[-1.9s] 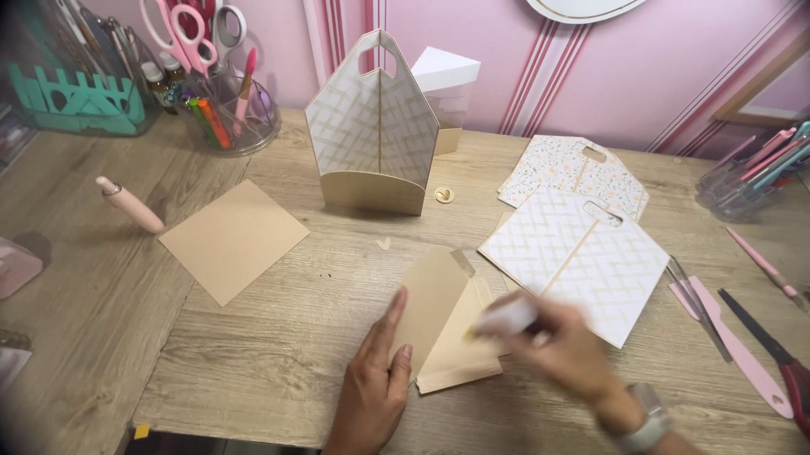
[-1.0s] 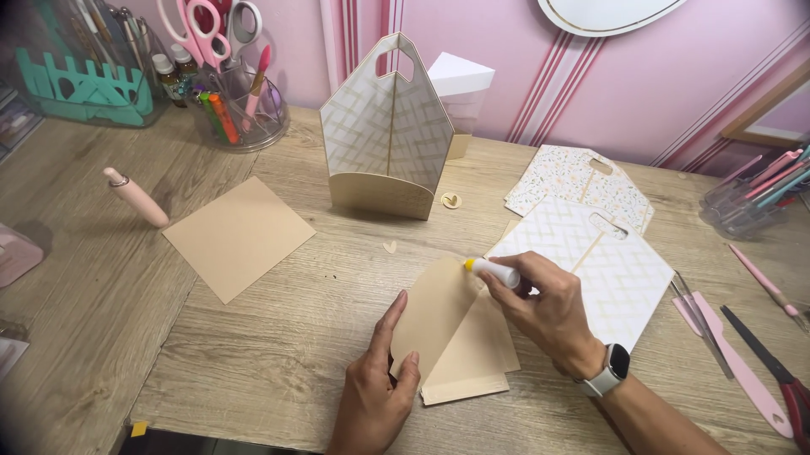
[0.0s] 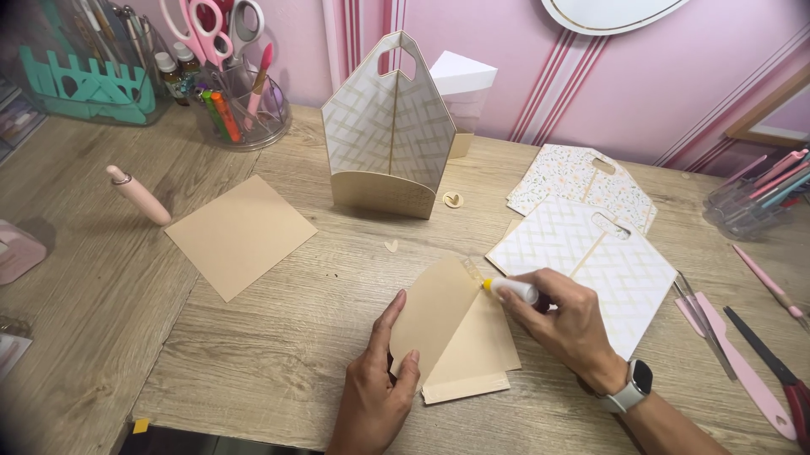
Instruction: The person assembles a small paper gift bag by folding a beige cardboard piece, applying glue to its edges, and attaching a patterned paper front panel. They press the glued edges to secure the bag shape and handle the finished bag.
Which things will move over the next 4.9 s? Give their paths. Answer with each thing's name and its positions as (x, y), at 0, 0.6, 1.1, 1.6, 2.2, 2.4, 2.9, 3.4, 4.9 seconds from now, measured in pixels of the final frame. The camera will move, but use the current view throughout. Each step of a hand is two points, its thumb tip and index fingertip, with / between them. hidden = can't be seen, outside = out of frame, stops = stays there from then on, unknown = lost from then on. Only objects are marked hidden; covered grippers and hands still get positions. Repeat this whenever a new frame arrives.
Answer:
white glue bottle with yellow tip: (513, 289) (511, 290) (456, 385) (448, 388) (436, 374) (430, 370) (437, 381) (467, 387) (782, 212)
beige embossed cardboard bag base: (452, 329) (449, 332) (444, 329) (439, 325) (440, 323) (439, 320) (446, 320) (462, 324) (496, 371)
white lattice-patterned panel with handle: (585, 263) (585, 263) (585, 263) (585, 263) (585, 263) (585, 263) (585, 263) (585, 263) (637, 241)
left hand: (412, 357)/(401, 297) (408, 351)/(399, 299) (399, 333)/(405, 292) (396, 331)/(399, 290) (396, 334)/(400, 290) (396, 335)/(400, 291) (397, 333)/(401, 291) (401, 337)/(398, 294) (384, 308)/(397, 277)
right hand: (501, 298)/(510, 288) (495, 297)/(505, 286) (446, 395)/(449, 383) (441, 399)/(443, 381) (432, 383)/(430, 364) (425, 381)/(423, 362) (428, 395)/(429, 373) (450, 399)/(457, 384) (764, 224)/(787, 211)

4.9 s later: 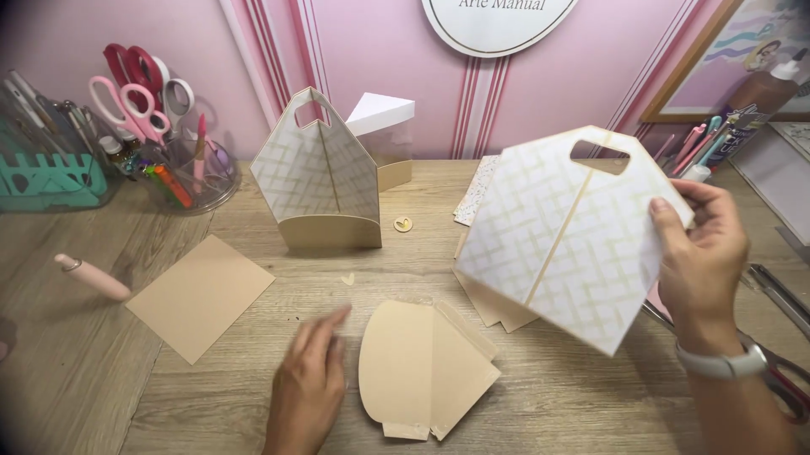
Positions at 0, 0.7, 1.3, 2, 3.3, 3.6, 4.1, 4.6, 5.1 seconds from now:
beige embossed cardboard bag base: (427, 367) (427, 367) (431, 374) (443, 379) (421, 382) (428, 387) (430, 371) (432, 371) (439, 366)
white lattice-patterned panel with handle: (566, 234) (569, 272) (622, 292) (538, 333) (497, 346) (492, 342) (477, 338) (473, 326) (476, 323)
left hand: (338, 342)/(348, 309) (480, 296)/(479, 281) (427, 365)/(389, 309) (403, 322)/(414, 313) outside/(403, 344) (420, 452)/(417, 354) (426, 425)/(455, 378) (431, 408)/(449, 396) (427, 411)/(454, 390)
right hand: (657, 201)/(673, 187) (605, 345)/(585, 281) (655, 361)/(639, 289) (476, 424)/(571, 321) (413, 444)/(540, 325) (411, 442)/(532, 327) (440, 433)/(503, 310) (494, 401)/(492, 294) (475, 380)/(469, 310)

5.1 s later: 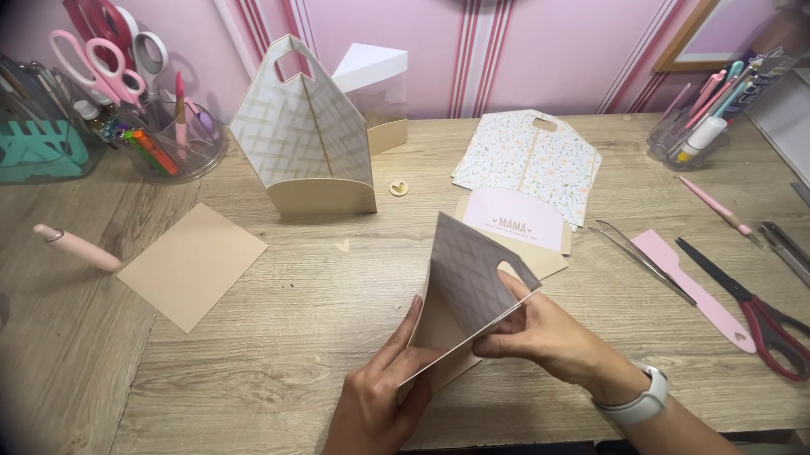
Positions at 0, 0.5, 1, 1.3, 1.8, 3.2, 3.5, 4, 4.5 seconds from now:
beige embossed cardboard bag base: (434, 332) (432, 333) (429, 334) (433, 333) (436, 342) (430, 293) (425, 298) (409, 323) (408, 322)
white lattice-patterned panel with handle: (473, 288) (475, 287) (474, 289) (475, 288) (478, 292) (496, 365) (493, 364) (488, 357) (476, 344)
left hand: (422, 377)/(449, 356) (426, 373)/(446, 359) (422, 387)/(432, 376) (416, 387)/(414, 387) (407, 398)/(433, 318) (409, 341)/(446, 317) (400, 351)/(426, 326) (380, 350)/(368, 287) (376, 346)/(370, 291)
right hand: (472, 346)/(466, 275) (469, 373)/(476, 306) (462, 362)/(473, 305) (460, 357)/(473, 296) (478, 354)/(483, 339) (482, 229)/(432, 253) (483, 314)/(466, 234) (485, 309)/(456, 221) (505, 358)/(517, 381)

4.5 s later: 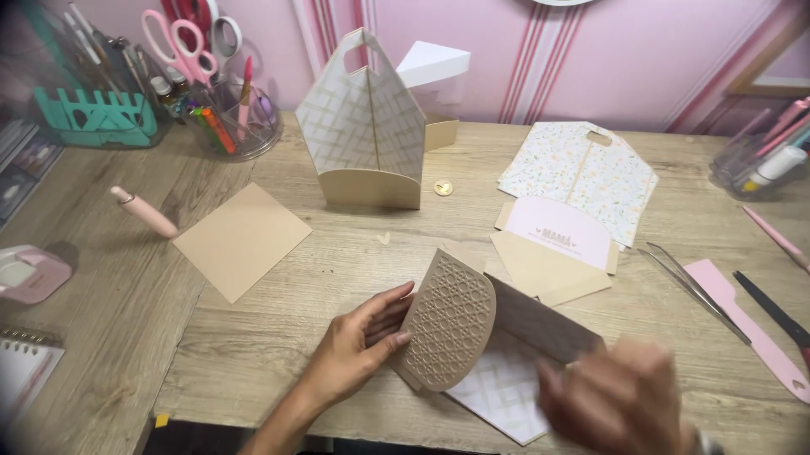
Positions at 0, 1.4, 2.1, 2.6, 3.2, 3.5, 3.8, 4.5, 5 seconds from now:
beige embossed cardboard bag base: (445, 320) (447, 319) (447, 321) (437, 297) (436, 302) stops
white lattice-patterned panel with handle: (513, 351) (545, 332) (548, 341) (534, 323) (536, 315) (539, 318) (539, 316) (538, 324) (538, 324)
left hand: (412, 339)/(410, 284) (403, 342)/(420, 280) (424, 359)/(423, 248) (470, 366)/(423, 242) (459, 364)/(428, 250) (460, 364)/(428, 253) (456, 359)/(425, 253) (464, 366)/(430, 254) (462, 362)/(429, 256)
right hand: (546, 368)/(556, 393) (444, 355)/(433, 343) (456, 356)/(451, 352) (458, 351)/(444, 312) (454, 339)/(438, 300) (459, 346)/(440, 330) (442, 352)/(429, 347) (446, 353)/(430, 340) (455, 332)/(446, 309)

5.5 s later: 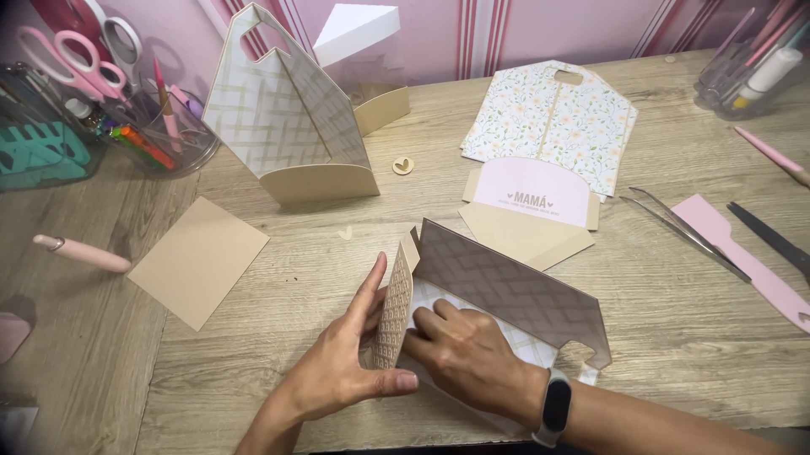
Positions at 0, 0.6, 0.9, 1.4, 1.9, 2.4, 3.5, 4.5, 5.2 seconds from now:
beige embossed cardboard bag base: (395, 308) (394, 308) (396, 299) (403, 299) (412, 316) (413, 305) (454, 303) (431, 300) (422, 289)
white lattice-patterned panel with handle: (506, 308) (494, 313) (480, 348) (481, 352) (483, 362) (509, 353) (513, 362) (501, 357) (488, 354)
left hand: (414, 383)/(380, 252) (403, 382)/(374, 249) (433, 333)/(381, 212) (435, 321)/(418, 216) (411, 256)/(438, 220) (379, 232)/(418, 214) (361, 302)/(344, 249) (425, 377)/(388, 263) (403, 365)/(392, 261)
right hand: (414, 337)/(425, 349) (438, 321)/(436, 311) (483, 263)/(472, 246) (469, 266)/(466, 266) (441, 254)/(461, 276) (442, 244)/(449, 240) (458, 277)/(453, 273) (460, 369)/(427, 342) (444, 348)/(425, 310)

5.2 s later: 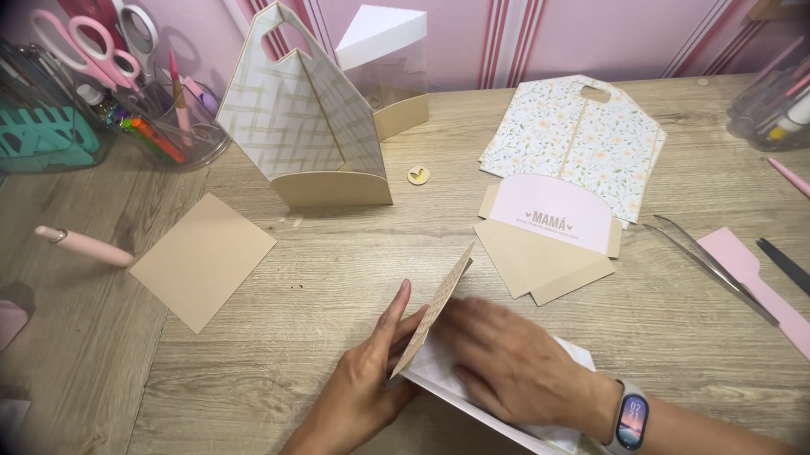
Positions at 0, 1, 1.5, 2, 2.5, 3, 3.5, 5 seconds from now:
left hand: (409, 388)/(405, 280) (401, 371)/(406, 275) (422, 383)/(407, 278) (414, 382)/(414, 278) (416, 380)/(409, 273) (419, 372)/(409, 274) (409, 373)/(420, 268) (398, 377)/(418, 267)
right hand: (454, 375)/(436, 333) (456, 368)/(419, 369) (446, 355)/(452, 306) (446, 348)/(463, 322) (452, 373)/(423, 363) (457, 331)/(468, 295) (466, 316)/(463, 295) (483, 308)/(456, 288)

